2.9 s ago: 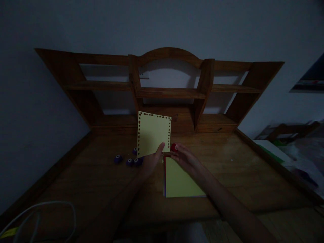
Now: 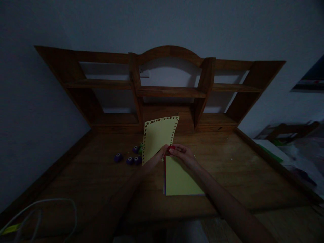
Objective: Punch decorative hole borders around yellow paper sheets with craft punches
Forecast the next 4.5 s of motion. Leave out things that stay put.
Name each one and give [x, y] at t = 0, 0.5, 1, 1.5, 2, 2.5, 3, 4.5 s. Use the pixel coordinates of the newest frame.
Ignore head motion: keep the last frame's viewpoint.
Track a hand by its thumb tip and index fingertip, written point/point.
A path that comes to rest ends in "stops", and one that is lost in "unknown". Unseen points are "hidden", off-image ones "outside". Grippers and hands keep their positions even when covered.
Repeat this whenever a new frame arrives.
left hand: [168, 144]/[170, 147] [170, 145]/[170, 151] [169, 146]/[171, 148] [168, 147]/[169, 146] [169, 147]/[169, 149] [168, 148]/[167, 152] [176, 158]/[176, 153] unknown

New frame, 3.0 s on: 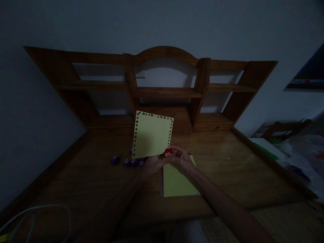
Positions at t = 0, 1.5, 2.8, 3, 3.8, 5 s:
yellow paper sheet with punched border: [152, 134] hidden [149, 131] [149, 130] [159, 134] [146, 129]
red craft punch: [169, 153] [170, 149] [176, 146] stops
right hand: [167, 156]/[168, 149] [169, 152]/[168, 146] [178, 143]/[172, 144] [178, 143]/[171, 146] stops

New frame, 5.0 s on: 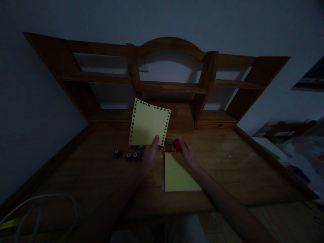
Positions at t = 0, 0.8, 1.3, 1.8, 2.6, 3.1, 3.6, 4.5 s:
yellow paper sheet with punched border: [149, 124] [145, 126] [148, 129] [147, 132] [151, 140] stops
left hand: [159, 137]/[161, 137] [157, 136]/[158, 140] [163, 139]/[161, 148] [163, 138]/[165, 147] [171, 147]/[173, 146] [169, 148]/[173, 146] [169, 150]/[175, 145] [168, 145]/[169, 140]
right hand: [180, 141]/[175, 144] [174, 144]/[174, 144] [181, 138]/[176, 142] stops

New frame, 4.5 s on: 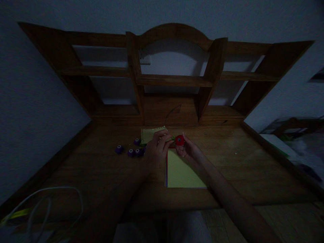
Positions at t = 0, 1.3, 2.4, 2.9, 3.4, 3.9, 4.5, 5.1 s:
yellow paper sheet with punched border: [154, 136] [167, 127] [182, 129] [182, 133] [189, 142] stops
left hand: [170, 142]/[172, 136] [161, 140]/[172, 129] [175, 135]/[175, 139] [173, 139]/[173, 142] [177, 144]/[176, 146] [178, 144]/[178, 145] [174, 141]/[175, 144] [173, 141]/[174, 144]
right hand: [183, 134]/[179, 139] [192, 130]/[181, 132] [197, 134]/[196, 138] [252, 161]/[249, 145] unknown

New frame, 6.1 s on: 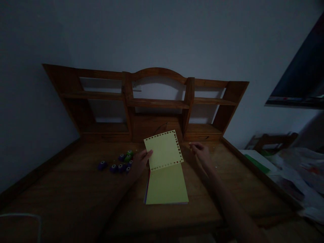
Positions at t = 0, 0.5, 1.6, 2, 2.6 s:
yellow paper sheet with punched border: [164, 151] [163, 150] [182, 136] [180, 136] [180, 137]
left hand: [152, 152]/[153, 156] [151, 151]/[153, 154] [140, 147]/[141, 145] [125, 139]/[126, 139] [131, 159]/[128, 164]
right hand: [191, 146]/[189, 145] [184, 140]/[177, 146] [186, 144]/[185, 143] [185, 144]/[184, 143] [185, 144]/[182, 143]

